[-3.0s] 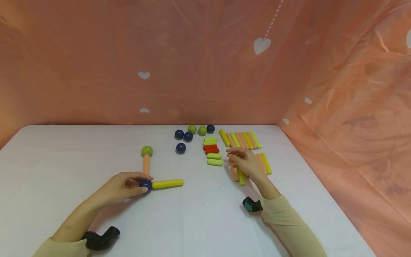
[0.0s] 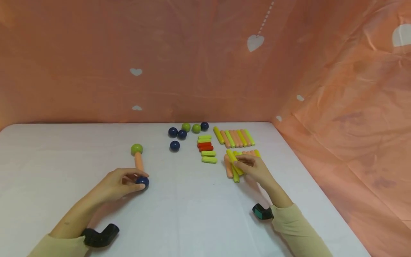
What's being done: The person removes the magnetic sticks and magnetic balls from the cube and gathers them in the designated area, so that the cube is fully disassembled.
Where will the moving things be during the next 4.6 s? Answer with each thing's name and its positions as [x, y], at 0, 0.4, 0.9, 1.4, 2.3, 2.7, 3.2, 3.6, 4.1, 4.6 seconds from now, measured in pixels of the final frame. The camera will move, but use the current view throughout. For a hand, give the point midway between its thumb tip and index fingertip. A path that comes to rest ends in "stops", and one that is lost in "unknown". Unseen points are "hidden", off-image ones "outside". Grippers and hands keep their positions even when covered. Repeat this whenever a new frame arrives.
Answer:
long yellow magnetic stick: [234, 162] [245, 160] [262, 155] [264, 159] stops
dark blue magnetic ball: [142, 183] [142, 183] [142, 183] [143, 183] [151, 184] [150, 184] [156, 182] [177, 173] [182, 170] [189, 146]
long peach magnetic stick: [139, 165] [139, 165] [139, 165] [139, 165] [141, 168] [140, 168] [144, 170] [155, 174] [159, 178] [158, 179]
green magnetic ball: [137, 149] [137, 149] [137, 149] [137, 149] [132, 153] [131, 153] [130, 156] [132, 173] [135, 179] [133, 180]
left hand: [143, 182] [143, 182] [143, 183] [143, 183] [145, 175] [132, 157] [138, 165] [136, 174] [142, 181] [142, 183]
right hand: [232, 160] [243, 157] [258, 153] [263, 157] [224, 153] [186, 161] [154, 177] [168, 176] [172, 171] [183, 146]

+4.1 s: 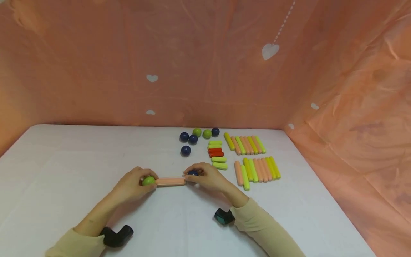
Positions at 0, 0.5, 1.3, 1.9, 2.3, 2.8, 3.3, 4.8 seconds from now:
dark blue magnetic ball: [193, 175] [200, 151] [196, 150] stops
long peach magnetic stick: [170, 182] [169, 184] [171, 183] [181, 181] [181, 184] [206, 180] [230, 169] [279, 167]
green magnetic ball: [149, 183] [148, 184] [150, 185] [159, 183] stops
right hand: [183, 175] [194, 151] [195, 149] [185, 180] [181, 187] [204, 183] [229, 172] [279, 167]

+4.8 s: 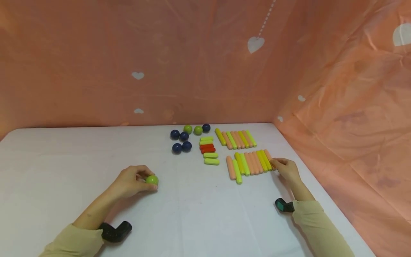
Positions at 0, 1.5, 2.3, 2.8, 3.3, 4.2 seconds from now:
green magnetic ball: [152, 181] [163, 178] [182, 181] [181, 181] [182, 166] hidden
left hand: [153, 184] [164, 179] [172, 178] [138, 180] [137, 178] unknown
right hand: [270, 160] [203, 164] [186, 172] [176, 181] [176, 165] unknown

